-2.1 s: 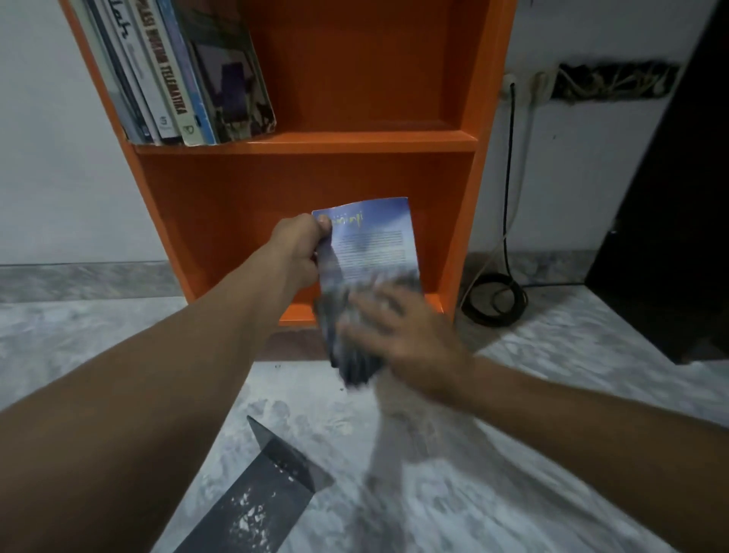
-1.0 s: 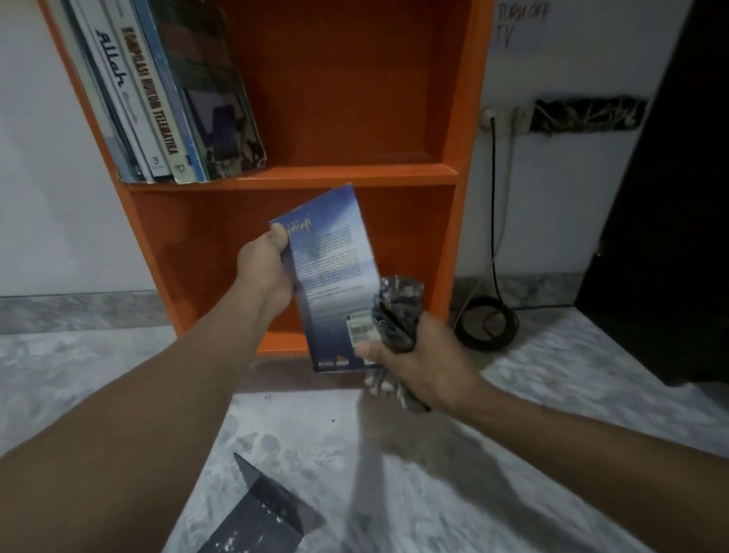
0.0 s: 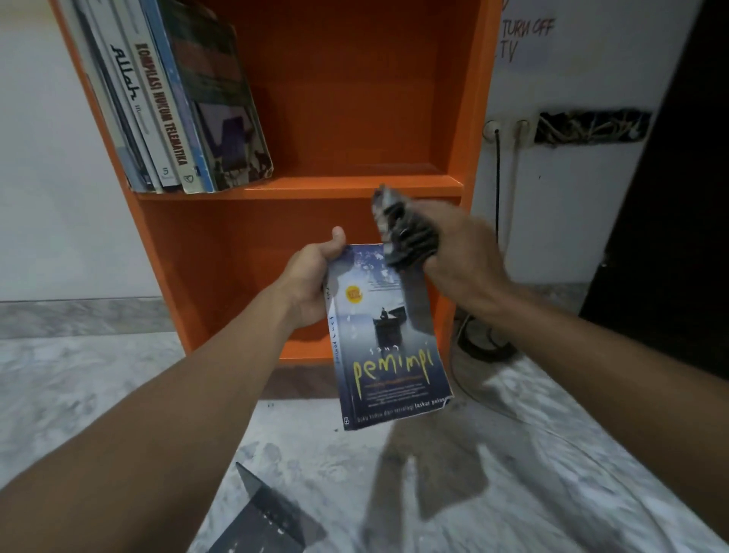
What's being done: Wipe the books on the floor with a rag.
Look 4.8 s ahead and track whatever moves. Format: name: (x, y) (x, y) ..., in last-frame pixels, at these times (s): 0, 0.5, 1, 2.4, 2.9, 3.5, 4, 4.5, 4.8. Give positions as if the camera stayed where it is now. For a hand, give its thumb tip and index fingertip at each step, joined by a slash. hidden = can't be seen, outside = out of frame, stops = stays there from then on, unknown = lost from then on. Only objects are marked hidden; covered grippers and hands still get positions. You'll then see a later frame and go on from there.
blue paperback book (Sang Pemimpi): (385, 333) (374, 342) (361, 342) (344, 375) (343, 363) (296, 204) (246, 87) (247, 94) (221, 93)
gray plaid rag: (404, 231) (379, 266) (373, 259) outside (365, 548) stops
left hand: (344, 229)/(370, 255) (337, 233)/(364, 257) (326, 234)/(359, 255) (315, 307)/(323, 315) (311, 288)/(321, 297) (280, 251)/(281, 261) (238, 160)/(228, 171) (234, 161)/(224, 164) (225, 158)/(205, 149)
right hand: (425, 252)/(399, 216) (397, 280)/(365, 246) (400, 288)/(370, 233) outside (391, 332)/(373, 358) (329, 218)/(326, 213) (285, 105)/(302, 101) (270, 107)/(273, 118) (235, 126)/(251, 134)

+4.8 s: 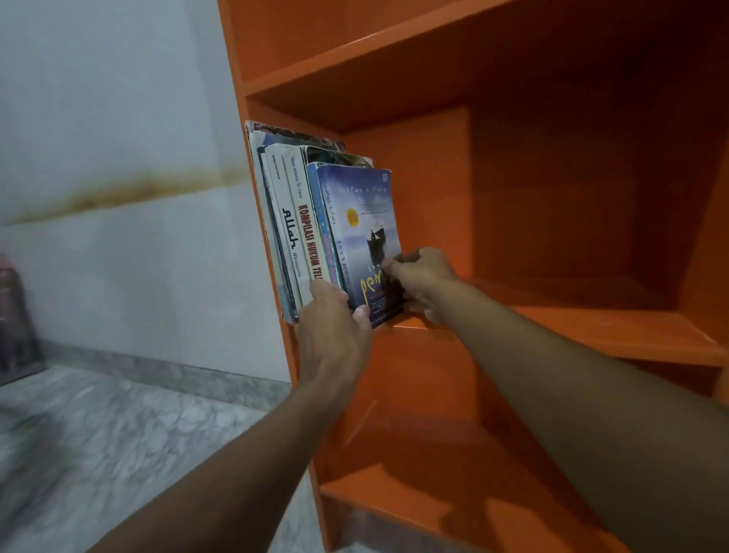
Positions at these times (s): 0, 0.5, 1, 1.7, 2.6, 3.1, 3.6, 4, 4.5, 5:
left hand: (361, 300)/(343, 292) (352, 311)/(336, 298) (354, 492)/(355, 475) outside outside (442, 504)/(430, 513) (425, 482)/(405, 512) (403, 465)/(386, 508) (444, 475)/(426, 524) (469, 491)/(444, 543)
right hand: (378, 259)/(392, 266) (372, 280)/(387, 287) (381, 402)/(371, 412) outside outside outside outside/(684, 479) outside outside/(582, 525) outside/(576, 485)

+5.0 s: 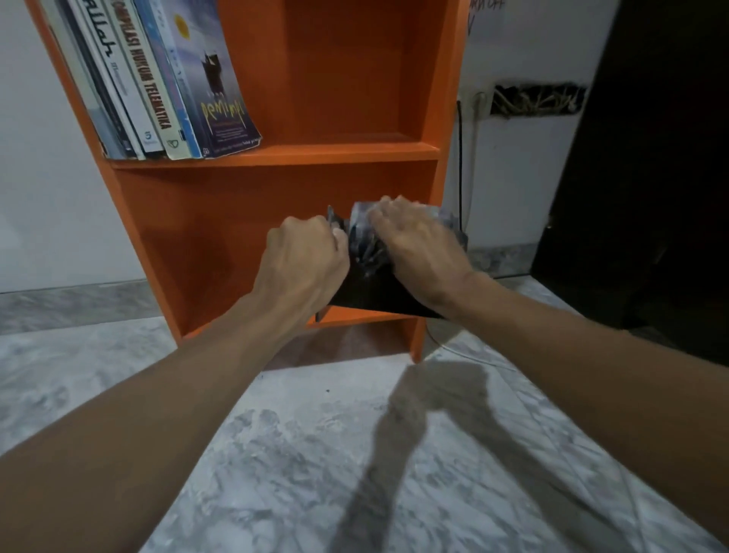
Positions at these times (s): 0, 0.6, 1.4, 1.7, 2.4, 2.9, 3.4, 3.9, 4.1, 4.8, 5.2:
gray plaid rag: (382, 234) (369, 231) (344, 291) (361, 288) (344, 293) (397, 291) (421, 228) (367, 285) (361, 262) (398, 287) (420, 272)
black L-shaped metal bookend: (370, 287) (395, 269) (395, 236) (375, 241) (390, 241) (345, 248) (342, 286) (325, 297) (326, 290) (344, 274) (322, 255)
left hand: (333, 212)/(322, 246) (330, 202)/(318, 236) (293, 178)/(299, 227) (278, 196)/(282, 241) (284, 205)/(288, 247) (308, 209)/(314, 237) (304, 243)/(306, 264) (290, 252)/(297, 263) (301, 241)/(305, 253) (337, 205)/(336, 237) (240, 227)/(283, 250)
right hand: (403, 240)/(381, 214) (386, 244)/(375, 227) (354, 310)/(341, 287) (370, 301)/(365, 284) (326, 306)/(322, 271) (382, 257)/(385, 247) (425, 243)/(415, 229) (372, 301)/(365, 258) (379, 288)/(360, 255) (415, 282)/(414, 268) (428, 264)/(436, 259)

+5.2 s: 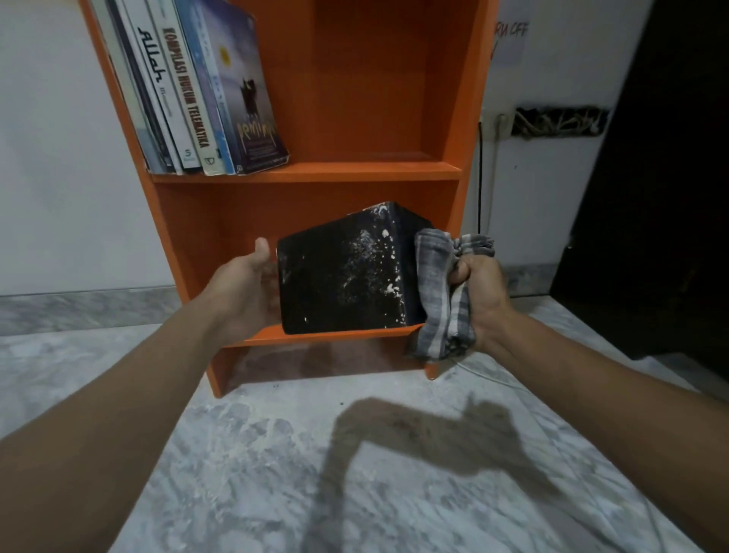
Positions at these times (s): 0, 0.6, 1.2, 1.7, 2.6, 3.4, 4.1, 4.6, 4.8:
gray plaid rag: (444, 291) (437, 216) (382, 315) (340, 402) (350, 258) outside outside stops
black L-shaped metal bookend: (347, 271) (325, 292) (317, 290) (339, 280) (322, 284) (310, 328) (296, 312) (280, 182) (274, 96)
left hand: (269, 241)/(307, 263) (273, 232)/(291, 249) (263, 226)/(274, 253) (282, 221)/(295, 245) (305, 221)/(323, 235) (246, 278)/(265, 293) (244, 248)/(239, 270) (236, 84)/(238, 117) (180, 34)/(204, 90)
right hand: (450, 283)/(458, 279) (445, 238)/(424, 206) (386, 340)/(374, 296) (363, 422)/(326, 385) (370, 298)/(337, 256) outside/(351, 552) (317, 383)/(318, 283) (299, 264)/(304, 128) (265, 176)/(310, 58)

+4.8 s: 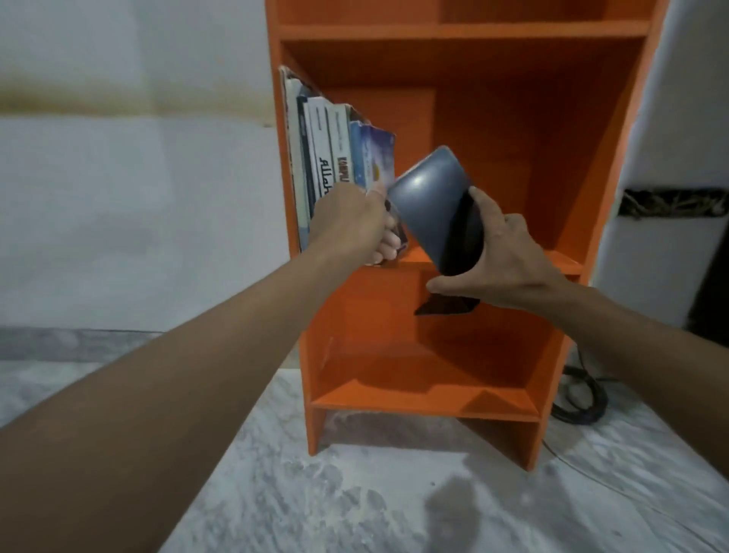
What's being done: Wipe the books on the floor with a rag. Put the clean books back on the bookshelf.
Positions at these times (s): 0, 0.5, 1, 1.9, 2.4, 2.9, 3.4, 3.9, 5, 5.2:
blue paperback book (Sang Pemimpi): (379, 165) (379, 165) (385, 196) (369, 189) (350, 190) (346, 187) (358, 179) stops
gray plaid rag: outside outside outside outside outside outside outside outside (462, 539) (449, 442)
black L-shaped metal bookend: (439, 222) (460, 213) (462, 212) (406, 199) (370, 203) (369, 200) (366, 219) stops
left hand: (375, 181)/(384, 219) (344, 166)/(286, 177) (391, 176)/(289, 155) (378, 158)/(305, 149) (363, 175)/(299, 153) (363, 180)/(285, 146) (354, 287)/(308, 267) outside/(437, 519) (453, 526)/(445, 525) (436, 420)/(436, 426)
right hand: (425, 288)/(466, 188) (443, 239)/(468, 173) (457, 236)/(459, 174) (394, 228)/(401, 201) (370, 206)/(357, 219) (368, 214)/(359, 222) (383, 296)/(372, 301) (498, 543)/(492, 533) (496, 536)/(499, 538) (482, 433)/(483, 426)

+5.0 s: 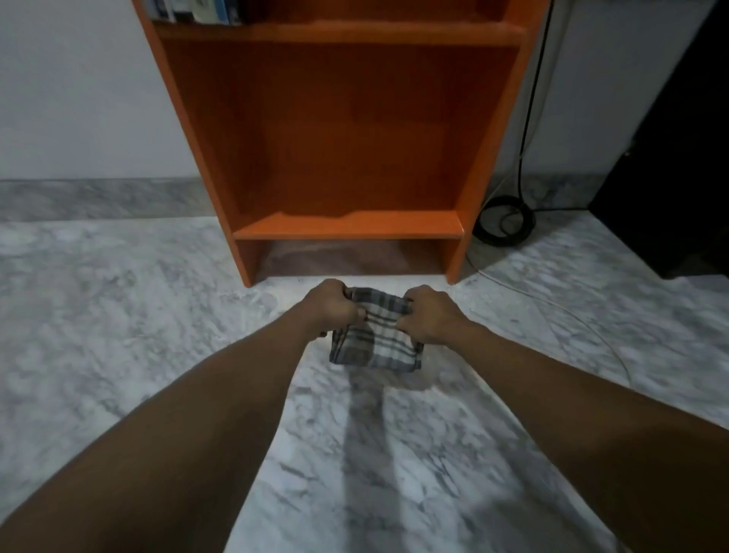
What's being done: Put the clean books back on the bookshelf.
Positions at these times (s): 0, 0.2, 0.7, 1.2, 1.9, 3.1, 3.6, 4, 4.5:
gray plaid rag: (377, 331) (365, 255) outside hidden hidden hidden hidden hidden hidden
left hand: (362, 316)/(355, 316) (345, 223)/(345, 230) outside unknown
right hand: (400, 320)/(403, 321) (391, 233)/(392, 225) outside unknown

